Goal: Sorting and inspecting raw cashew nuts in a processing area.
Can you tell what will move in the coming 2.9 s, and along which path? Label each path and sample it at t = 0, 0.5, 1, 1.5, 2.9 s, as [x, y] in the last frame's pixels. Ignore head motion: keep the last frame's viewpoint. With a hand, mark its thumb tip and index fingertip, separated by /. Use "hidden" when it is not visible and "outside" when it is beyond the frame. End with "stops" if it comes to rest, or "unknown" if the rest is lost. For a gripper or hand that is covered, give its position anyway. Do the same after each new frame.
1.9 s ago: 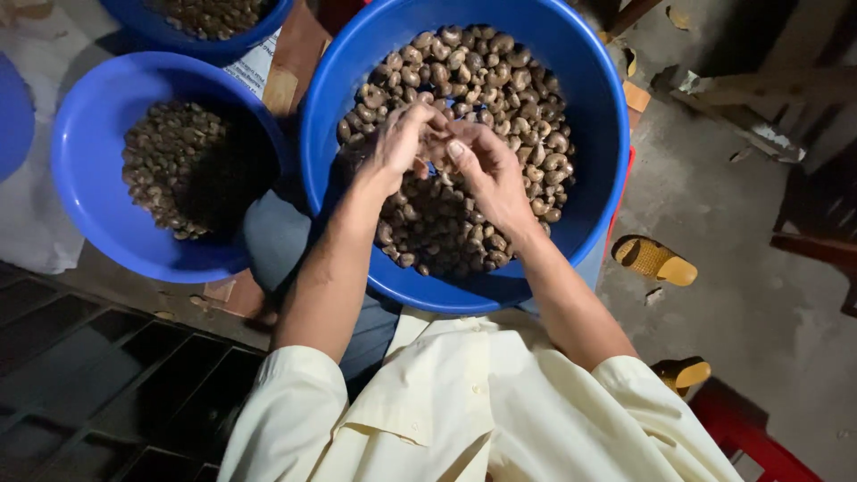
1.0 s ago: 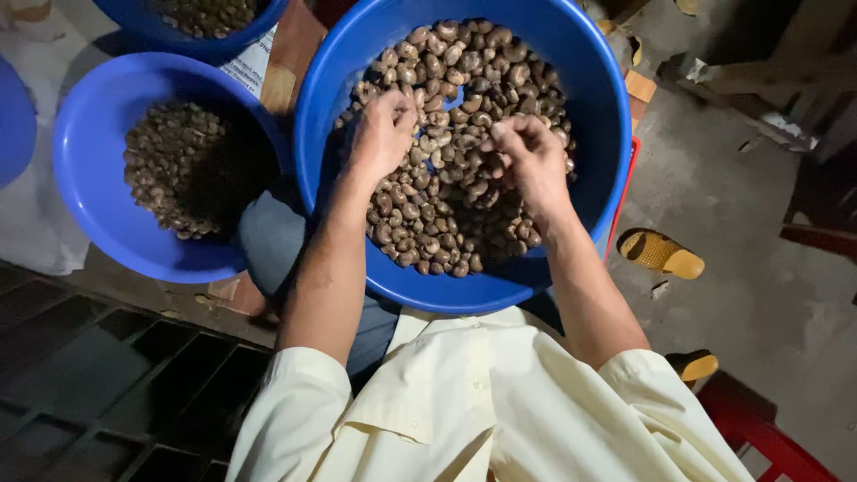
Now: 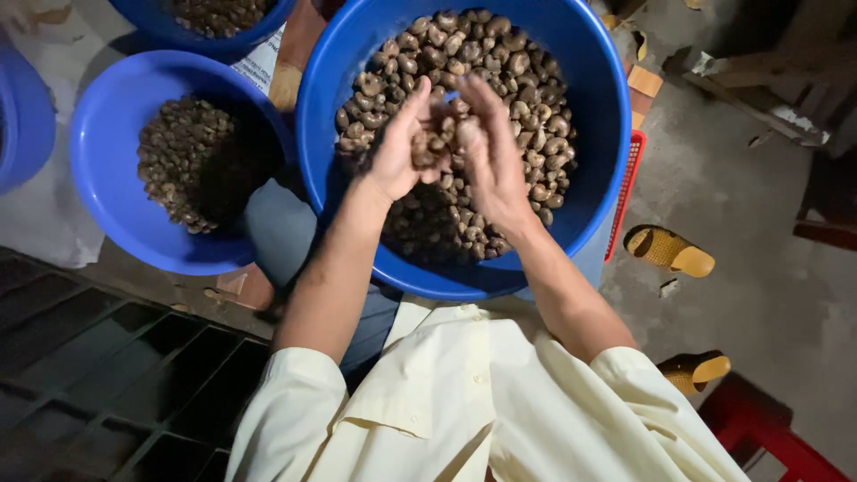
handful of raw cashew nuts: [434, 143] [373, 133] [380, 132] [390, 131] [405, 156]
left hand: [424, 87]/[457, 116] [386, 92]/[394, 100] [399, 114]/[398, 112] [411, 117]/[397, 114] [412, 121]/[415, 124]
right hand: [465, 128]/[474, 81] [460, 191]/[453, 158] [435, 132]/[430, 112] [429, 152]/[427, 131] [463, 144]/[463, 128]

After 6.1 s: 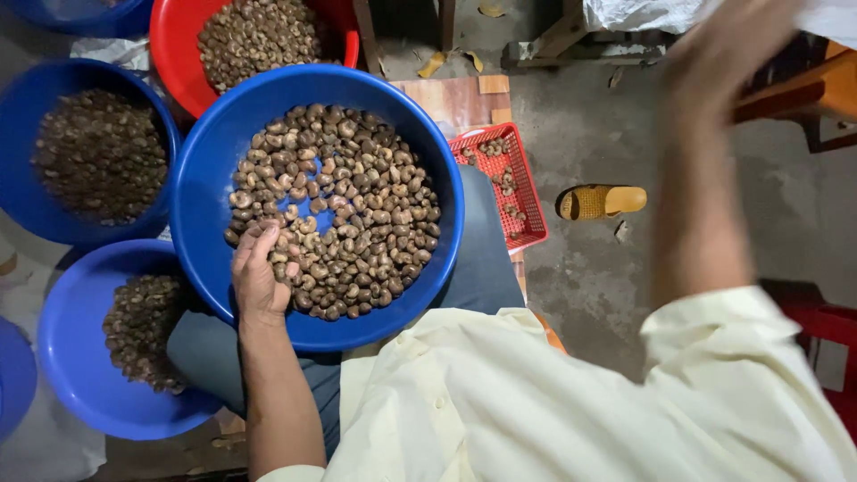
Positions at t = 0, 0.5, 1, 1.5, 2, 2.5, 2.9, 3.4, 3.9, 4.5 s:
handful of raw cashew nuts: [281, 262] [330, 261] [432, 200] [553, 200] hidden hidden hidden hidden hidden hidden
left hand: [272, 229]/[272, 222] [346, 240]/[339, 232] [298, 242]/[295, 236] [313, 260]/[310, 253] [318, 260]/[315, 251] [333, 256]/[334, 224] [310, 242]/[302, 231] [294, 234]/[287, 230] [297, 232]/[290, 231] [289, 184]/[289, 177]
right hand: [737, 37]/[678, 45] [350, 221]/[328, 245] [444, 153]/[412, 170] [566, 182]/[552, 184] [551, 165]/[556, 165] [407, 182]/[392, 168] [354, 255]/[349, 215] [327, 225]/[338, 176] [331, 165]/[328, 145] [357, 171]/[349, 157]

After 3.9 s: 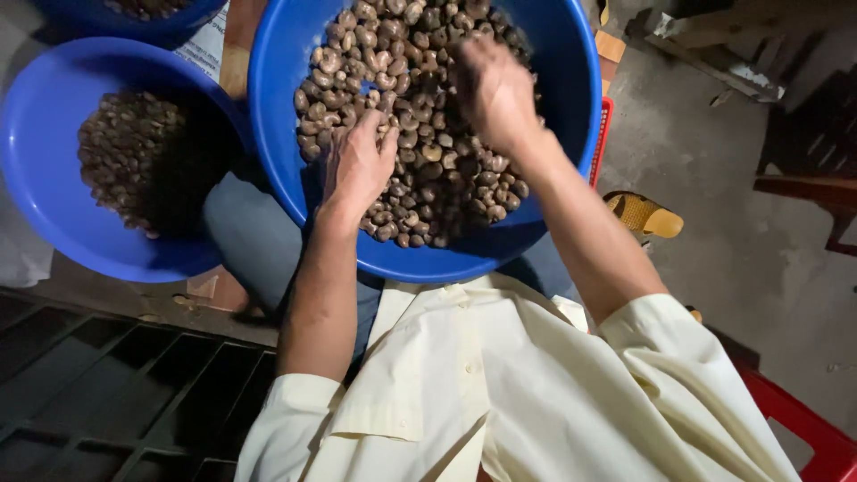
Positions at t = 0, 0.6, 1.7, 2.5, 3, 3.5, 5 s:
handful of raw cashew nuts: hidden hidden [311, 108] [343, 105] [341, 90] [348, 87] [382, 36]
left hand: [392, 134]/[383, 128] [406, 72]/[409, 63] [313, 62]/[325, 63] [367, 91]/[356, 65] [336, 46]/[349, 54] [366, 63]/[371, 48] [404, 15]/[403, 8]
right hand: [464, 73]/[467, 46] [490, 95]/[489, 74] [455, 67]/[450, 32] [516, 69]/[514, 65] [492, 57]/[494, 56] [508, 52]/[493, 50] [459, 32]/[452, 6]

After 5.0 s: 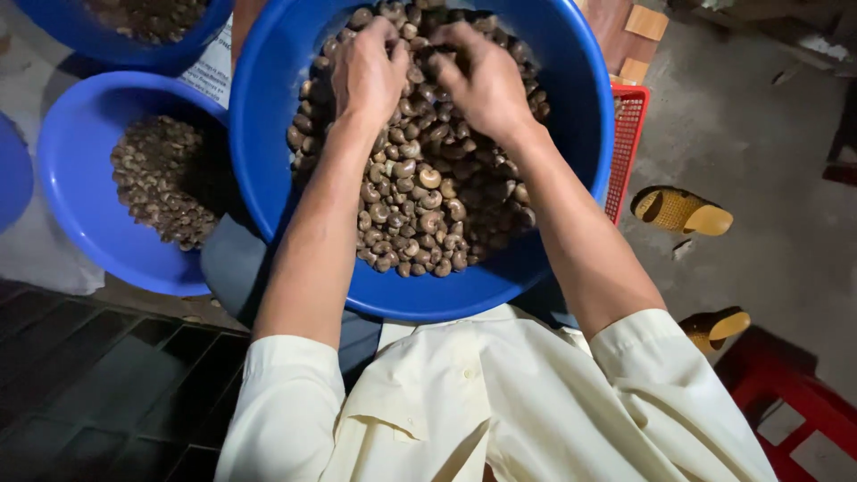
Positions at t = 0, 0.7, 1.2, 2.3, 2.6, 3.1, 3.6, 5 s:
handful of raw cashew nuts: [375, 70] [388, 71] [292, 146] [328, 148] [327, 146] [329, 143] [412, 181] [634, 208]
left hand: [397, 46]/[394, 39] [415, 44]/[398, 25] [275, 109]/[305, 107] [347, 126]/[331, 116] [341, 125]/[322, 98] [350, 119]/[331, 114] [426, 168]/[426, 161] [423, 78]/[428, 50]
right hand: [450, 66]/[442, 40] [533, 33]/[518, 67] [461, 88]/[436, 49] [387, 138]/[378, 127] [384, 136]/[398, 146] [417, 142]/[402, 137] [434, 112]/[390, 132] [679, 193]/[640, 190]

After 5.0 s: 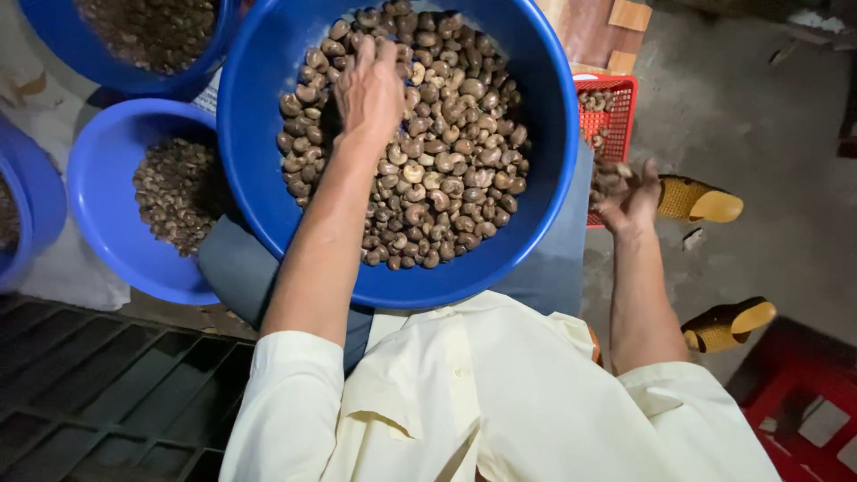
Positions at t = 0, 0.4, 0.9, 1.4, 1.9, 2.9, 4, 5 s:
handful of raw cashew nuts: hidden hidden [311, 151] [309, 142] [328, 125] [299, 141] [317, 138] [326, 129]
left hand: [387, 73]/[388, 47] [379, 76]/[383, 58] [302, 131]/[310, 117] [314, 130]/[317, 113] [348, 104]/[325, 80] [307, 116]/[309, 107] [328, 114]/[334, 126] [337, 116]/[324, 80]
right hand: [652, 162]/[615, 164] [628, 127]/[634, 109] [417, 84]/[405, 57] [425, 81]/[415, 55] [460, 78]/[439, 69] [414, 71]/[402, 97] [447, 75]/[450, 49] [422, 65]/[403, 70]

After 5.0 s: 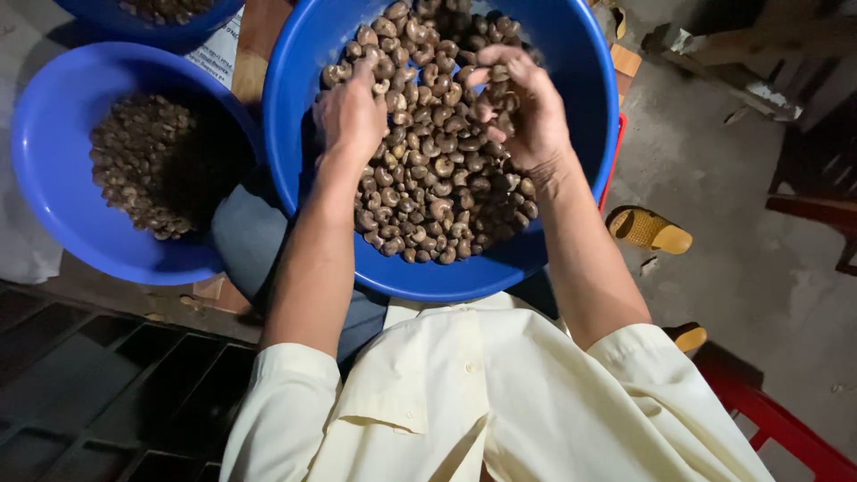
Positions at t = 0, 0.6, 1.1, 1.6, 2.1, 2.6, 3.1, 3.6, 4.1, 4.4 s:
handful of raw cashew nuts: [356, 110] [283, 89] [296, 105] [332, 106] [342, 94] [351, 88] [364, 96] [368, 103] [360, 90] [340, 108]
left hand: [371, 99]/[365, 59] [258, 41]/[290, 36] [284, 62]/[294, 42] [349, 72]/[349, 50] [362, 71]/[354, 61] [358, 55]/[365, 64] [390, 78]/[388, 67] [394, 86]/[382, 57] [363, 41]/[365, 46] [330, 68]/[352, 65]
right hand: [508, 61]/[482, 62] [397, 123]/[403, 108] [389, 104]/[377, 71] [454, 92]/[434, 50] [454, 143]/[452, 111] [408, 52]/[413, 21] [439, 61]/[455, 44] [411, 51]/[414, 19] [401, 80]/[396, 94] [420, 126]/[424, 117]

